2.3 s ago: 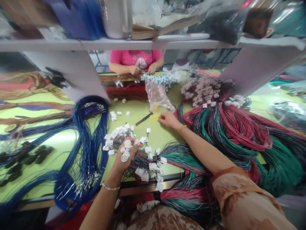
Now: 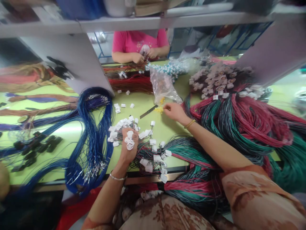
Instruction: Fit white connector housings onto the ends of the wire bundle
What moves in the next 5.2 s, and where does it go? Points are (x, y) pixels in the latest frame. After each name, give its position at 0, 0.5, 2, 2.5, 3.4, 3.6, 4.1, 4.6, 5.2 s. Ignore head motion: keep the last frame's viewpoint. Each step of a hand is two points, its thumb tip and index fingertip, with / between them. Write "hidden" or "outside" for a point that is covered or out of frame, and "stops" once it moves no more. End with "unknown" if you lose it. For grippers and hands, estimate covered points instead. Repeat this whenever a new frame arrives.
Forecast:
left hand: (138, 133)/(135, 132) (134, 131)/(135, 124) (134, 131)/(134, 139) (128, 128)/(132, 135) (134, 133)/(133, 133) (133, 132)/(134, 134) (132, 131)/(134, 135) (134, 132)/(134, 136) (131, 131)/(132, 136)
right hand: (164, 112)/(162, 113) (164, 109)/(163, 111) (139, 139)/(132, 142) (136, 135)/(136, 133) (139, 126)/(140, 124) (139, 126)/(139, 125) (137, 133)/(135, 137) (139, 135)/(138, 138) (136, 137)/(133, 135)

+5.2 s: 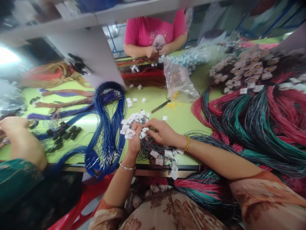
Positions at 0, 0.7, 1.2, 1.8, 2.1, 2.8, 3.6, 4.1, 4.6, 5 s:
wire bundle with white connectors: (135, 127) (141, 129) (139, 130) (136, 129) stops
left hand: (142, 125)/(143, 129) (148, 132)/(148, 128) (153, 135)/(148, 132) (146, 133)/(146, 130) (147, 132)/(146, 130) (148, 133)/(148, 132) (147, 130)/(146, 130) (146, 130)/(142, 129) (145, 130)/(147, 128) (141, 129)/(144, 133)
right hand: (148, 130)/(145, 129) (153, 154)/(150, 155) (174, 110)/(173, 111) (155, 121)/(157, 117) (154, 125)/(155, 123) (152, 131)/(149, 135) (148, 139)/(142, 138) (177, 108)/(174, 108) (171, 104)/(173, 105) (158, 121)/(158, 120)

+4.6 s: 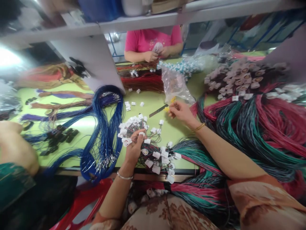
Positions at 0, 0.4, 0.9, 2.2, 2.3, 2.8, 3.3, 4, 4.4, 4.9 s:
left hand: (142, 133)/(144, 131) (139, 132)/(141, 137) (140, 132)/(143, 139) (149, 133)/(142, 129) (152, 134)/(145, 130) (152, 133)/(143, 126) (142, 129)/(145, 131) (147, 132)/(148, 134) (149, 134)/(150, 141) (149, 133)/(149, 143)
right hand: (168, 109)/(170, 109) (155, 125)/(155, 124) (148, 136)/(145, 139) (171, 112)/(170, 113) (172, 111)/(170, 112) (172, 112)/(171, 113) (162, 113)/(163, 112) (154, 127)/(153, 128) (156, 132)/(154, 135) (157, 133)/(156, 135)

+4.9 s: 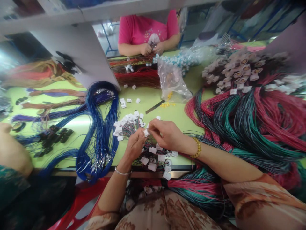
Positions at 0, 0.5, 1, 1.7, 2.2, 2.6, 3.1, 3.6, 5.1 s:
wire bundle with white connectors: (132, 128) (132, 127) (132, 127) (131, 128) (131, 129) (129, 128) (139, 127) (137, 127) (131, 128)
left hand: (144, 131)/(144, 141) (142, 130)/(145, 140) (144, 131)/(145, 141) (147, 134)/(148, 143) (169, 165)/(169, 162) (132, 141)/(129, 136) (143, 129)/(138, 128) (146, 134)/(142, 128) (139, 128)/(134, 132)
right hand: (152, 131)/(152, 133) (149, 130)/(152, 128) (152, 131)/(153, 131) (148, 135)/(145, 133) (128, 143)/(133, 137) (134, 135)/(137, 134) (156, 125)/(152, 124) (166, 108)/(166, 109) (146, 127)/(143, 127)

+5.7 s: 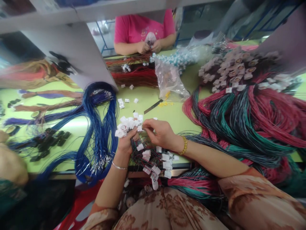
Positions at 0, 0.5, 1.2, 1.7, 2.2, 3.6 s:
right hand: (145, 128)/(140, 128) (139, 133)/(135, 130) (149, 166)/(146, 165) (177, 104)/(174, 104) (176, 104)/(174, 104) (146, 125)/(145, 124)

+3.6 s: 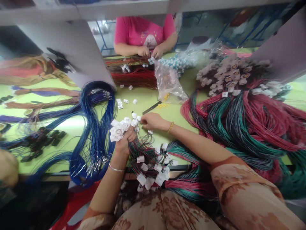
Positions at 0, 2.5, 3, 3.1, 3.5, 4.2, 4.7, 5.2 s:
wire bundle with white connectors: (124, 131) (124, 133) (130, 136) (129, 136) (126, 134) (127, 135) (130, 137) (126, 134)
left hand: (135, 126)/(130, 132) (137, 129)/(134, 124) (141, 134)/(141, 131) (139, 133)/(141, 130) (140, 131)/(138, 129) (141, 132)/(137, 129) (136, 134)/(132, 134) (139, 130)/(136, 123)
right hand: (145, 126)/(144, 125) (143, 135)/(143, 135) (170, 107)/(169, 111) (168, 107)/(168, 109) (164, 108)/(162, 109) (145, 128)/(143, 131) (146, 133)/(141, 128) (145, 148)/(145, 147)

